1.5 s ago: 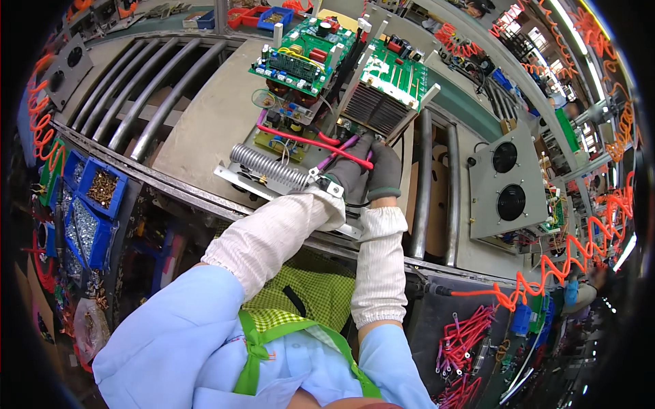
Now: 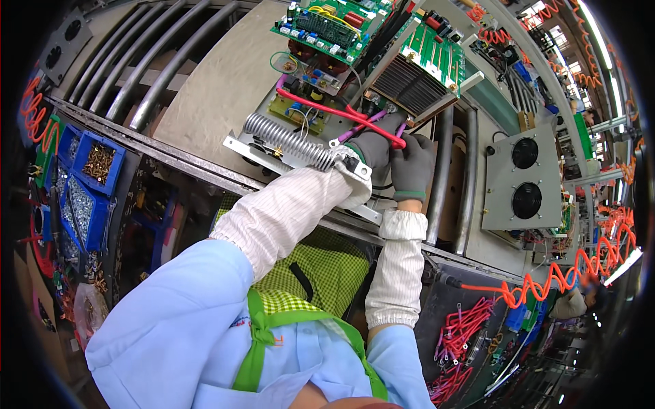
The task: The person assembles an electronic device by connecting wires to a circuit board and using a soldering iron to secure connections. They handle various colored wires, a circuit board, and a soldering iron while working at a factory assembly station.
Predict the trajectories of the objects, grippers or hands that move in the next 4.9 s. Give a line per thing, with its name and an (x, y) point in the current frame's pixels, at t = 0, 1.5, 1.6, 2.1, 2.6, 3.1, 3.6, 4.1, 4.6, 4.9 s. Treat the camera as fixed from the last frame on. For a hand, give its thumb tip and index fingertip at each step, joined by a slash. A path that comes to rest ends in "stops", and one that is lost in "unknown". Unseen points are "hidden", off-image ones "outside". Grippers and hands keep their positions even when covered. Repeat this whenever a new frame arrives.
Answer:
left hand: (403, 118)/(402, 131) (401, 113)/(408, 124) (401, 114)/(408, 127) (399, 114)/(404, 133) (403, 133)/(410, 134) (405, 131)/(405, 138) (390, 151)/(403, 136) (389, 148)/(397, 127) (385, 152)/(395, 133) (386, 138)/(392, 131)
right hand: (399, 147)/(405, 136) (420, 142)/(425, 132) (409, 146)/(413, 138) (396, 147)/(399, 138) (424, 124)/(429, 117) (412, 119)/(415, 106) (411, 120)/(420, 111) (400, 113)/(408, 109) (405, 120)/(412, 114) (403, 118)/(409, 114)

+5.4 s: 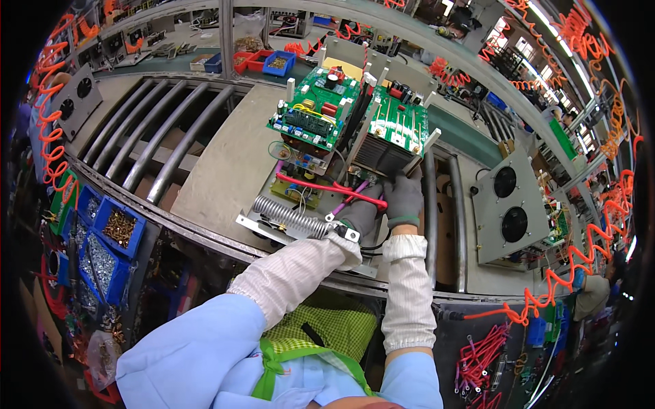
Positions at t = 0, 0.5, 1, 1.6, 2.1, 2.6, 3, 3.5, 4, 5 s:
black pneumatic screwdriver: (439, 314) (439, 314) (439, 314) (439, 314) (433, 318) (478, 302) (483, 276) (558, 148) (508, 106) (479, 76)
left hand: (375, 211)/(378, 201) (378, 212)/(384, 199) (378, 211)/(383, 202) (366, 192)/(377, 199) (409, 315)/(417, 288) (433, 341)/(433, 311) (439, 321)/(439, 289) (417, 165)/(413, 159) (424, 158)/(422, 160) (426, 156)/(422, 159)
right hand: (389, 183)/(394, 176) (387, 182)/(394, 174) (386, 181)/(392, 173) (394, 318)/(404, 311) (426, 311)/(436, 306) (488, 313)/(481, 307) (481, 289)/(502, 267) (550, 130)/(562, 112) (512, 85)/(523, 79) (476, 54)/(473, 53)

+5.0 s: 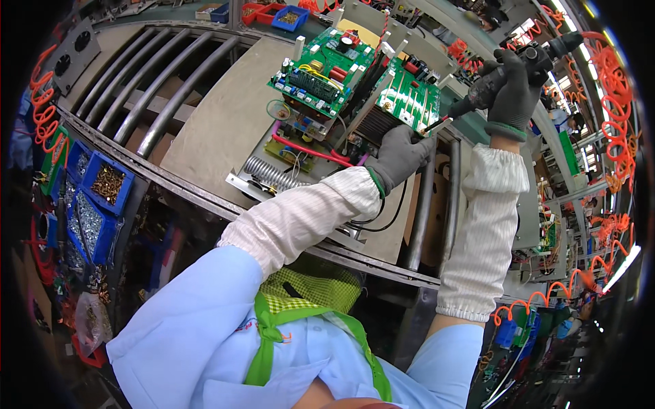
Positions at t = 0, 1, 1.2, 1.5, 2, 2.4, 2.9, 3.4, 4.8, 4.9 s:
black pneumatic screwdriver: (507, 77) (504, 91) (506, 98) (500, 86) (504, 93) (506, 82) (501, 84) (485, 287) (404, 309) (404, 309)
pair of long thin red wires: hidden hidden (92, 151) (92, 151) (92, 151) (92, 151) (92, 151) hidden (217, 102) (200, 106)
left hand: (434, 141)/(428, 142) (435, 143)/(433, 133) (441, 143)/(435, 138) (441, 141)/(432, 141) (447, 146)/(439, 146) (437, 145)/(431, 148) (265, 166)/(266, 129) (83, 157)/(84, 143) (201, 115)/(215, 114) (194, 119)/(210, 117)
right hand: (508, 54)/(505, 52) (552, 69)/(519, 70) (563, 80)/(527, 64) (526, 62)/(513, 55) (515, 67)/(506, 59) (506, 61)/(495, 59) (507, 53)/(494, 59) (473, 277)/(486, 260) (367, 270)/(396, 249) (327, 211)/(371, 172)

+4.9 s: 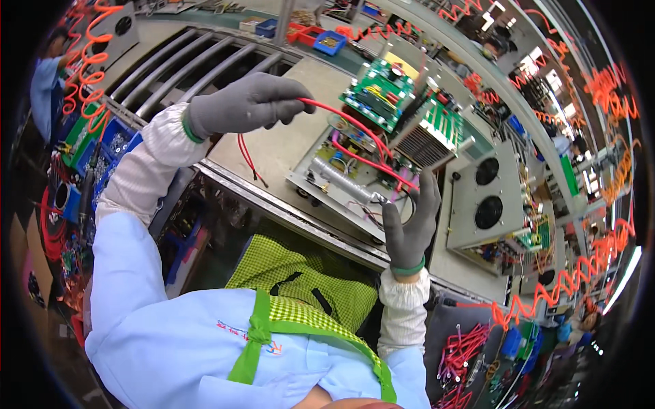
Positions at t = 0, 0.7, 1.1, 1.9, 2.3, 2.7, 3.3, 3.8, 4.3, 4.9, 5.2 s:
pair of long thin red wires: (302, 100) (341, 140) (249, 198) (397, 227) (510, 394) (531, 375) hidden hidden hidden hidden hidden
left hand: (302, 108)/(308, 111) (325, 136)/(333, 130) (314, 103)/(318, 98) (408, 115)/(433, 88) (468, 248)/(479, 227) (399, 253)/(402, 249) (255, 206)/(259, 189) (37, 238)/(35, 238) (70, 215)/(69, 209) (24, 228)/(24, 228) unknown
right hand: (392, 200)/(426, 172) (333, 140)/(338, 135) (344, 224)/(344, 209) (375, 290)/(368, 277) outside (540, 375)/(541, 371) (483, 228)/(489, 212) (421, 168)/(429, 147) (412, 129)/(420, 107) (373, 113)/(378, 90) (363, 137)/(362, 108)

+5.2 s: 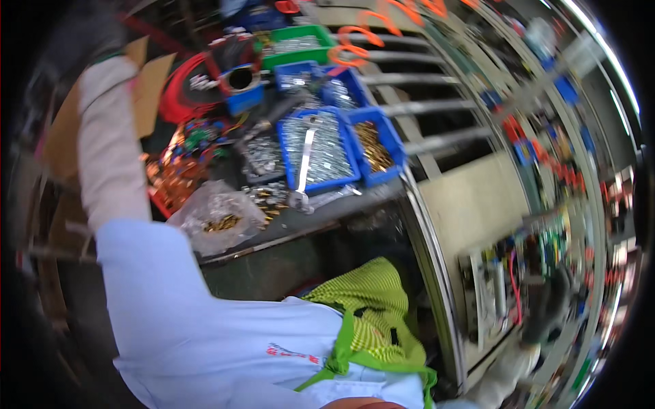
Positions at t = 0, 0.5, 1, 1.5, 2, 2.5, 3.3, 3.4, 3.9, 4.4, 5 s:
pair of long thin red wires: (159, 36) (338, 103) (500, 224) (442, 229) (434, 236) (432, 246) (439, 243) (439, 242) (435, 245) (437, 245) (432, 247)
left hand: (94, 15)/(99, 18) (635, 191)/(626, 160) (534, 194)/(533, 201) (499, 205)/(497, 203) (511, 235)/(509, 239) (508, 247)/(509, 249) (508, 248)/(508, 249) (508, 247)/(508, 249) (508, 251)/(508, 253) (506, 255)/(508, 254) (508, 257)/(510, 257)
right hand: (548, 282)/(558, 265) (459, 294)/(468, 280) (460, 287)/(472, 287) (457, 309)/(474, 296) (466, 311)/(476, 302) (463, 322)/(472, 319) (452, 344)/(460, 350) (454, 343)/(462, 347) (457, 349)/(456, 355) (451, 357)/(449, 359) (457, 343)/(460, 348)

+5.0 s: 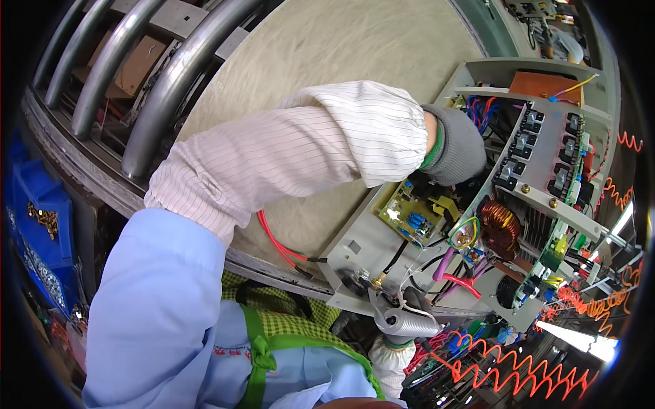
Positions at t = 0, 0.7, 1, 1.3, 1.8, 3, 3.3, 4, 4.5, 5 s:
pair of long thin red wires: (261, 217) (260, 203) (239, 215) (242, 175) (245, 143) (283, 203) (284, 201) (282, 214) (299, 230) (304, 235)
left hand: (453, 172)/(456, 165) (459, 142)/(459, 133) (427, 137)/(429, 129) (432, 145)/(443, 137) (420, 149)/(430, 141) (381, 122)/(380, 111) (387, 125)/(384, 113) (402, 138)/(397, 126) (417, 154)/(409, 142) (320, 275)/(314, 251)
right hand: (390, 296)/(399, 297) (384, 291)/(400, 292) (381, 292)/(402, 296) (384, 295)/(399, 291) (391, 297)/(404, 294) (386, 297)/(401, 298) (387, 297)/(404, 294) (387, 296)/(405, 289) (380, 295)/(398, 288) (386, 289)/(407, 277)

